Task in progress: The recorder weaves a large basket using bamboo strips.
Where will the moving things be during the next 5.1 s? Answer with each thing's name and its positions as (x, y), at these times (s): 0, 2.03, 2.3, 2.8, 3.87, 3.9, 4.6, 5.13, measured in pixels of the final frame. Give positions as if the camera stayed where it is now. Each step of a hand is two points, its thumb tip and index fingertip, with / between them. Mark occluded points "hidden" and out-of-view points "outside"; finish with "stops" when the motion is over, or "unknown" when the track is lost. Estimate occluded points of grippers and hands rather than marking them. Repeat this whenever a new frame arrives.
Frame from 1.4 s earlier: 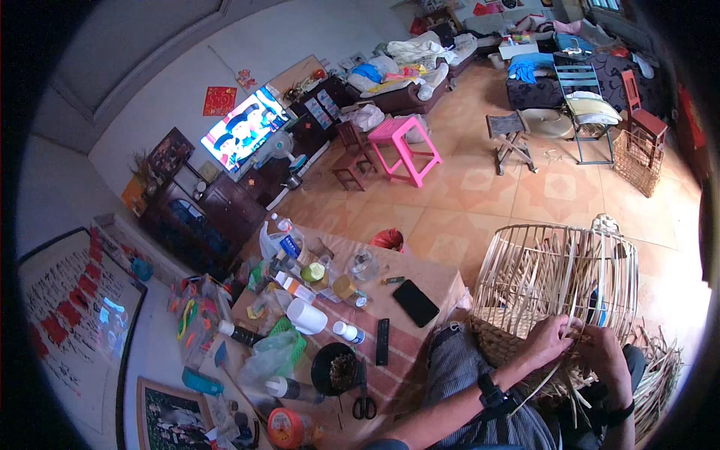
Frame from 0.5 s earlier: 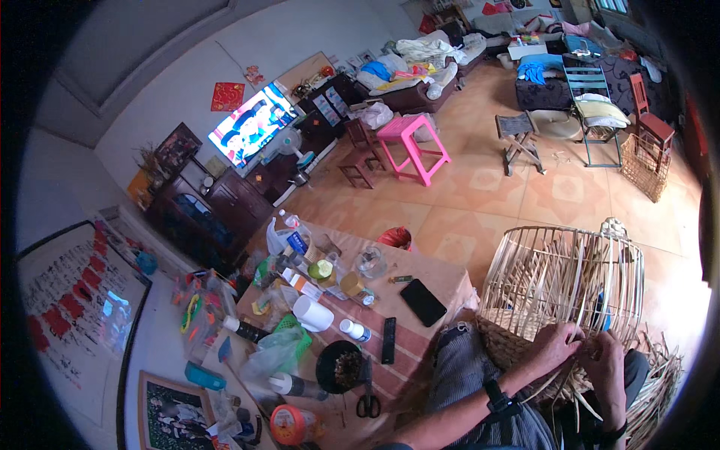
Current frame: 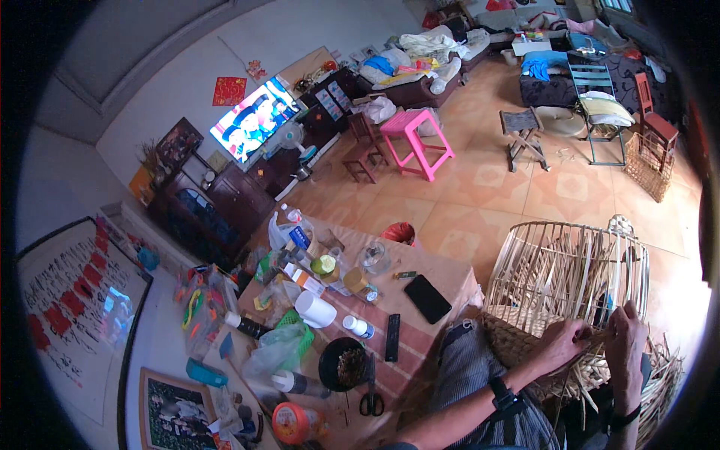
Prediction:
large unfinished woven basket: (565, 297) (585, 302) (581, 302) (581, 300) (569, 300) stops
long tan weaving strip: (602, 334) (619, 343) (631, 331) (622, 328) (613, 336) (614, 336) (610, 338) (605, 340)
left hand: (586, 342)/(585, 328) (571, 364)/(582, 338) (572, 364)/(575, 345) (573, 354)/(576, 342) (581, 355)/(581, 344) (582, 355)/(582, 343) (578, 360)/(576, 352) (565, 365)/(570, 356)
right hand: (613, 326)/(617, 325) (654, 326)/(656, 326) (678, 322)/(685, 307) (579, 370)/(585, 349) (581, 380)/(587, 363) (580, 381)/(587, 363) (577, 384)/(584, 369) (582, 376)/(588, 361)

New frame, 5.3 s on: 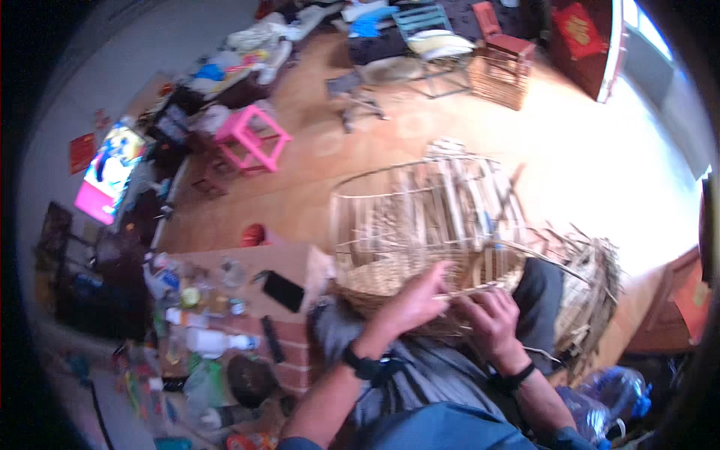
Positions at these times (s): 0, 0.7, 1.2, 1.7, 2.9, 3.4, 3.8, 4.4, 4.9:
large unfinished woven basket: (425, 242) (432, 236) (417, 244) (414, 242) (433, 236) (433, 235) (443, 233) (449, 231) (443, 233)
long tan weaving strip: (478, 268) (482, 240) (467, 248) (475, 266) (453, 314) (483, 308) (495, 303) (506, 290) (505, 292)
left hand: (443, 302)/(450, 270) (440, 299)/(447, 284) (445, 295)/(449, 277) (451, 294)/(451, 275) (440, 302)/(441, 280) stops
right hand: (465, 316)/(462, 300) (464, 317)/(461, 295) (466, 302)/(471, 299) (467, 308)/(472, 295) (454, 340)/(461, 345) (506, 343)/(507, 338) (540, 320)/(537, 310) (570, 327)/(572, 330) (531, 345)/(538, 352)

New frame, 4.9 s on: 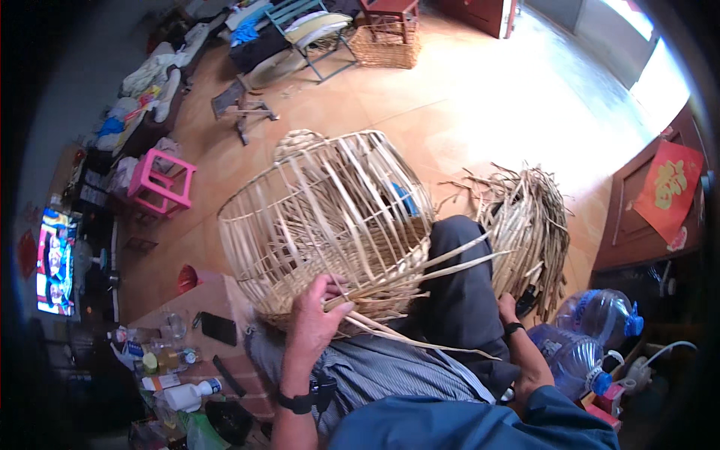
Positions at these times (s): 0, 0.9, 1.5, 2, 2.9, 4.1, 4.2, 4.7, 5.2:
large unfinished woven basket: (326, 231) (307, 249) (308, 250) (307, 249) (308, 248) (306, 250) (305, 251) (307, 250) (314, 246)
pale thick-ended bamboo strip: hidden hidden hidden hidden hidden (442, 226) (442, 227) (441, 228) (420, 252)
left hand: (344, 304)/(338, 283) (357, 285)/(353, 274) (359, 285)/(353, 272) (360, 285)/(354, 272) (359, 285)/(352, 274) (361, 288)/(352, 275) (359, 289)/(350, 279) (361, 290)/(353, 278) (344, 288)/(349, 277)
right hand: (488, 297)/(499, 301) (458, 237)/(462, 228) (440, 225)/(442, 218) (439, 217)/(440, 212) (546, 200)/(534, 199) (441, 210)/(442, 207) (441, 211)/(442, 208) (443, 212)/(443, 209) (426, 243)/(435, 231)

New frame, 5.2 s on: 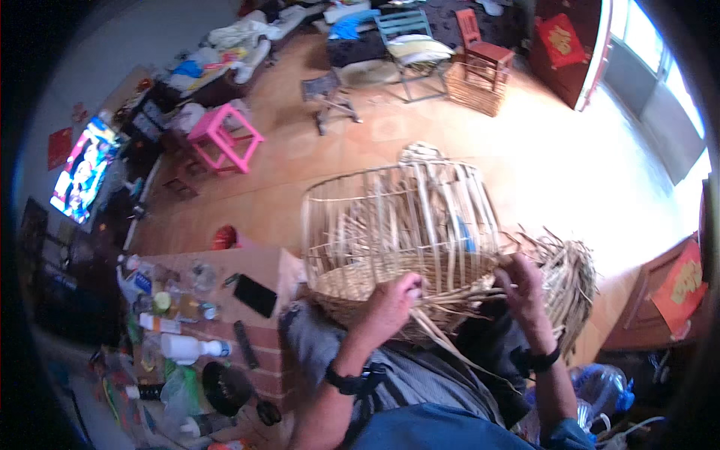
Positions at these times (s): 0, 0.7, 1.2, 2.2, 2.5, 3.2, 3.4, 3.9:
large unfinished woven basket: (399, 247) (407, 240) (411, 237) (392, 248) stops
pale thick-ended bamboo strip: (486, 281) (504, 308) (497, 332) (488, 230) (481, 232) (451, 263) (459, 263) (476, 299)
right hand: (494, 274)/(504, 266) (450, 325)/(454, 310) (447, 344)/(451, 326) (450, 283)/(452, 274) (468, 244)/(465, 241) (445, 272)/(443, 257) (462, 274)/(466, 253) (488, 294)/(488, 287)

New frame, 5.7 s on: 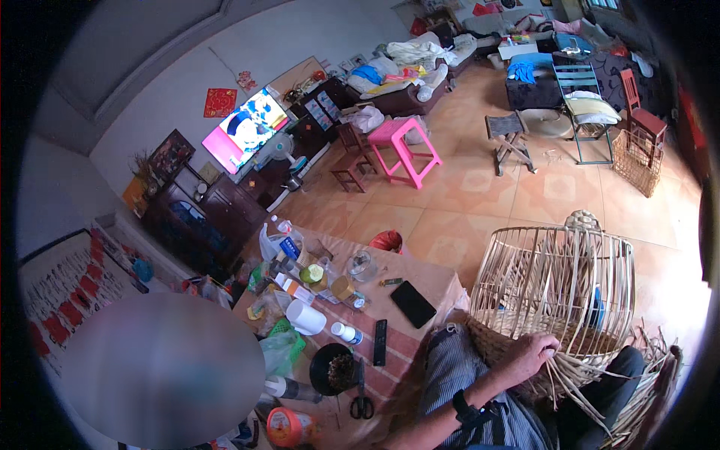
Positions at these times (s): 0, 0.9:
large unfinished woven basket: (549, 301) (564, 301)
pale bamboo strip: (652, 377) (618, 404)
right hand: (672, 356)/(668, 348) (588, 364)/(595, 357)

